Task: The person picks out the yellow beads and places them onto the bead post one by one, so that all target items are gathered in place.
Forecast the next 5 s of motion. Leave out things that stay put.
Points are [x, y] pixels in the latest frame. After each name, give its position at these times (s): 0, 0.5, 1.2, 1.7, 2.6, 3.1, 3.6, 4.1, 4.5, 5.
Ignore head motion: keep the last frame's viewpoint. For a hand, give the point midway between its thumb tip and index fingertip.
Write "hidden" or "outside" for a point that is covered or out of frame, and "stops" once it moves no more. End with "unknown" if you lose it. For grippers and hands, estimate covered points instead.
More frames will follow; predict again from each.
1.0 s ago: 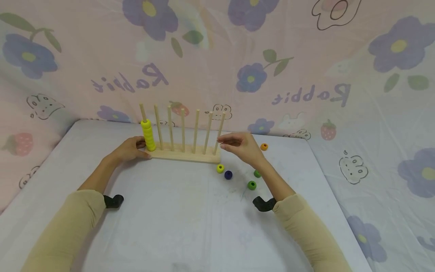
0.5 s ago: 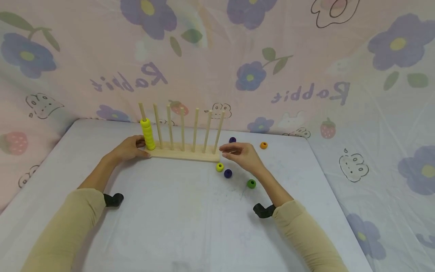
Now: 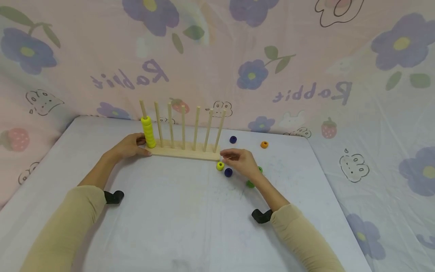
yellow bead: [220, 166] [220, 166] [219, 167] [222, 160] [220, 143] [210, 134] [200, 125] [187, 114] [174, 106] [161, 99]
right hand: [223, 158] [222, 162] [220, 165] [222, 159] [221, 143] [211, 135] [201, 125] [187, 115] [173, 106] [160, 99]

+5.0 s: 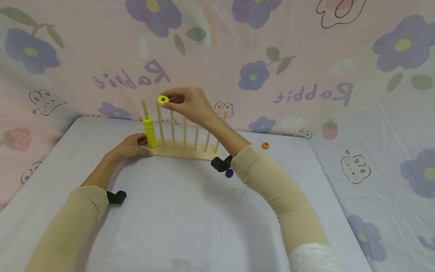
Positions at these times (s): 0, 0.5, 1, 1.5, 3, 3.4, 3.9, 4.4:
yellow bead: [163, 100] [154, 95] [144, 94] [142, 97] [146, 115] stops
right hand: [162, 100] [152, 96] [142, 94] [140, 96] [148, 90] [162, 88] [191, 93] [218, 106]

